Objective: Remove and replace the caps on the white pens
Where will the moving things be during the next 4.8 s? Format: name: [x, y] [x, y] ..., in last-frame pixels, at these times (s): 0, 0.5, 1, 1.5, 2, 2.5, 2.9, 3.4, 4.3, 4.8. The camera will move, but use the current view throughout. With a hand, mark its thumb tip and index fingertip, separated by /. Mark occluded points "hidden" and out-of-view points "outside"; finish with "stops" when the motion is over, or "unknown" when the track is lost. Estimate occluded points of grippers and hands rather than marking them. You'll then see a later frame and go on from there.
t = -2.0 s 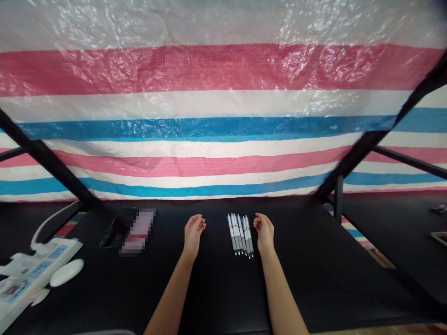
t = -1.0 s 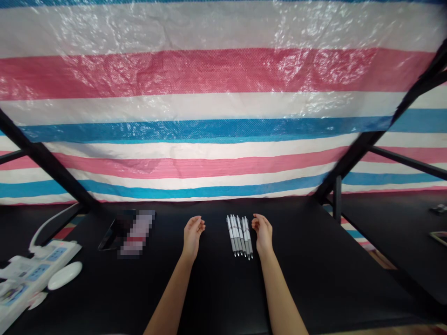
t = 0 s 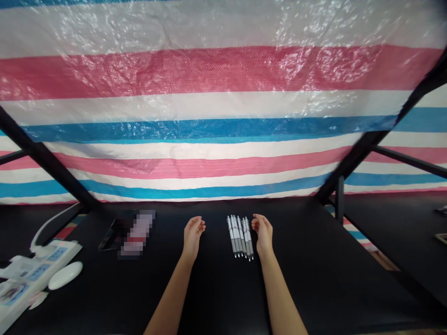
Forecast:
white pen with grey grip: [231, 236] [231, 236] [231, 236] [231, 236] [230, 235] [221, 237] [215, 228] [221, 220] stops
left hand: [202, 218]/[201, 218] [202, 219]/[200, 218] [202, 219]/[201, 218] [202, 219]/[201, 218] [202, 219]/[201, 218] [211, 221]/[210, 215] [199, 218]/[197, 215] [205, 220]/[204, 215] [203, 219]/[203, 218] [201, 218]/[203, 223]
right hand: [256, 214]/[254, 216] [256, 215]/[254, 216] [241, 218]/[240, 222] [229, 229]/[232, 230] [228, 230]/[231, 230] [220, 234]/[221, 236] [225, 227]/[224, 224] [237, 216]/[233, 219] [238, 218]/[237, 215] [235, 219]/[234, 218]

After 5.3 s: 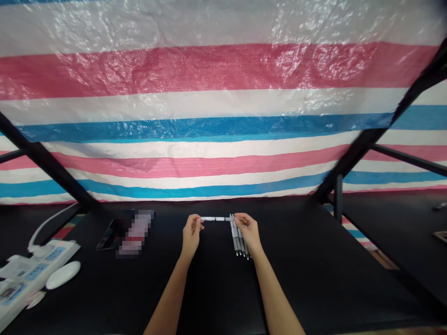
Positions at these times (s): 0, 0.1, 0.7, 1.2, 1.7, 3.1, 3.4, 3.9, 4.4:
left hand: [200, 218]/[201, 218] [199, 218]/[201, 221] [199, 218]/[201, 219] [198, 217]/[202, 227] [199, 218]/[203, 224] [186, 217]/[189, 227] [188, 217]/[191, 227] [194, 217]/[196, 227] [195, 217]/[198, 227]

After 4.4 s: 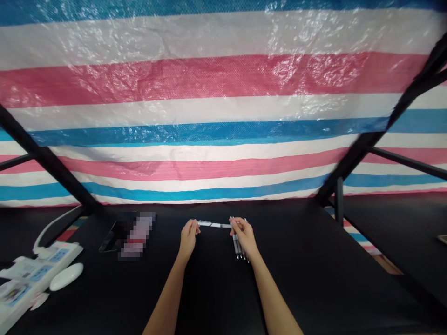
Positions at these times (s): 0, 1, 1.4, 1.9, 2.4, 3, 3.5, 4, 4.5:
white pen with grey grip: [216, 225] [214, 224] [214, 225] [217, 225] [217, 225] [216, 224] [215, 226] [208, 236] [209, 243]
left hand: [196, 219]/[199, 229] [194, 218]/[197, 228] [194, 218]/[197, 228] [196, 219]/[200, 225] [197, 221]/[200, 225] [197, 221]/[200, 222] [195, 219]/[199, 219] [203, 221]/[199, 210] [210, 224]/[209, 214]
right hand: [231, 220]/[228, 221] [230, 227]/[228, 222] [231, 223]/[229, 231] [234, 220]/[233, 238] [235, 219]/[236, 238] [234, 219]/[235, 239] [230, 221]/[233, 241] [233, 220]/[232, 233] [252, 214]/[244, 226]

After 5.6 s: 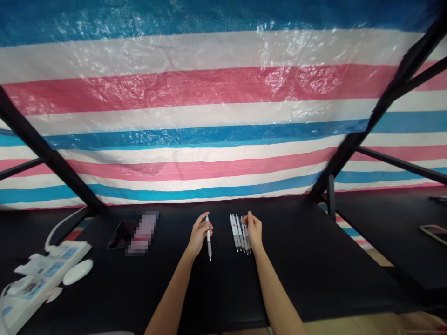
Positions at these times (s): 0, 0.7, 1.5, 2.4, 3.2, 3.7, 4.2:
white pen with grey grip: [209, 238] [208, 238] [209, 240] [200, 233] stops
white pen with grey grip: [234, 233] [234, 233] [234, 233] [234, 233] [230, 232] [222, 231] [219, 223]
left hand: [211, 221]/[209, 212] [211, 221]/[210, 213] [212, 222]/[212, 215] [204, 219]/[205, 213] [200, 217]/[198, 209] [208, 221]/[211, 217] [200, 217]/[203, 217]
right hand: [250, 211]/[243, 222] [250, 211]/[243, 221] [248, 211]/[242, 221] [234, 221]/[237, 228] [228, 230]/[231, 232] [222, 230]/[222, 234] [229, 222]/[226, 224]

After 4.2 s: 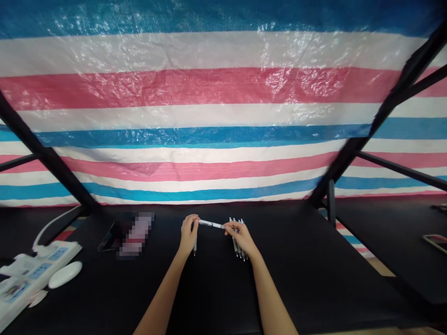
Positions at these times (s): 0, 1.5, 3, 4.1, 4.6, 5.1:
left hand: [197, 218]/[200, 219] [198, 220]/[201, 227] [193, 218]/[195, 229] [187, 218]/[192, 222] [190, 218]/[192, 229] [195, 220]/[197, 230]
right hand: [226, 224]/[223, 227] [233, 221]/[231, 230] [232, 224]/[231, 223] [245, 221]/[242, 223] [243, 221]/[240, 222] [232, 225]/[231, 225]

